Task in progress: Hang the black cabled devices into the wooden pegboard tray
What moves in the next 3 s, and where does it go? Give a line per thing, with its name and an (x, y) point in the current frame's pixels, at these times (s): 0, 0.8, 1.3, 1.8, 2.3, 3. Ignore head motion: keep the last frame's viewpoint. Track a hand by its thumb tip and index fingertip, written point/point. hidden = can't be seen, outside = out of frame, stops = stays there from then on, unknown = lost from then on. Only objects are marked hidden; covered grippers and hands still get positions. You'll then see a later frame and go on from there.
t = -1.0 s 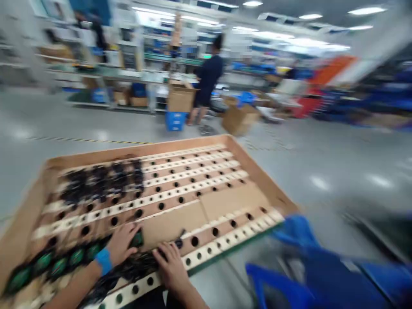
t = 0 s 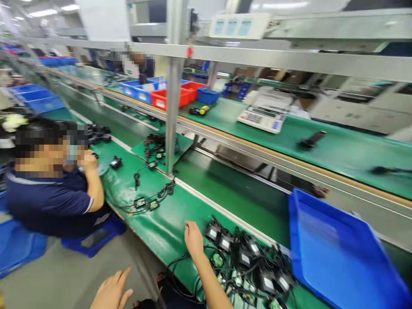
pair of black cabled devices with green circuit boards: (218, 260) (223, 252) (223, 253) (222, 250) (213, 223) (212, 227)
right hand: (190, 228)/(186, 225) (203, 278)/(198, 270) (229, 270)/(227, 266) (220, 264)/(222, 260) unknown

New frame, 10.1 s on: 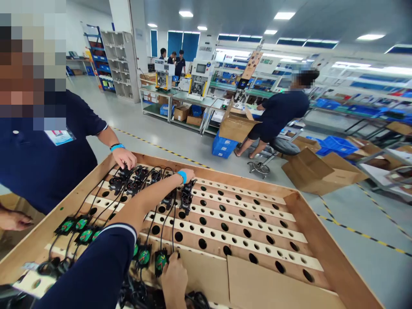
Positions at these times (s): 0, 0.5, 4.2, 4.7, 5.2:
left hand: (189, 176)/(194, 174) (160, 279)/(172, 243) unknown
right hand: (174, 264)/(173, 256) (166, 262)/(164, 257) unknown

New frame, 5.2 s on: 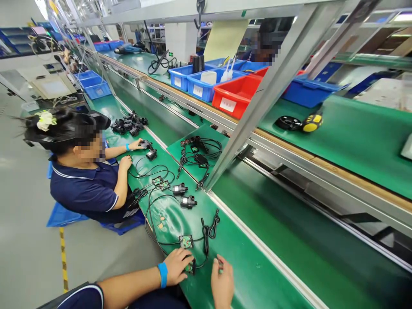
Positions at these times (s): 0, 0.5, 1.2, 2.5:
pair of black cabled devices with green circuit boards: (188, 254) (187, 254) (210, 254) (191, 260)
left hand: (187, 281)/(195, 260) (167, 189)/(171, 187) (190, 273)/(196, 259) (192, 186)/(187, 189)
right hand: (217, 259)/(218, 256) (222, 272)/(221, 284) (216, 248)/(222, 238) (190, 269)/(188, 262)

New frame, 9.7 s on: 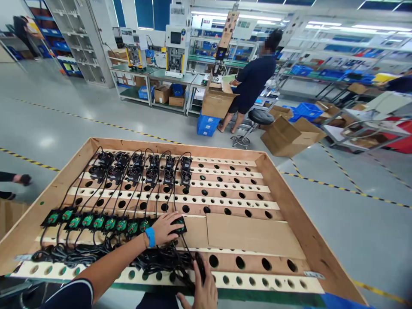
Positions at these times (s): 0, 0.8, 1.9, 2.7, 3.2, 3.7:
right hand: (186, 281)/(194, 261) (197, 265)/(188, 244) unknown

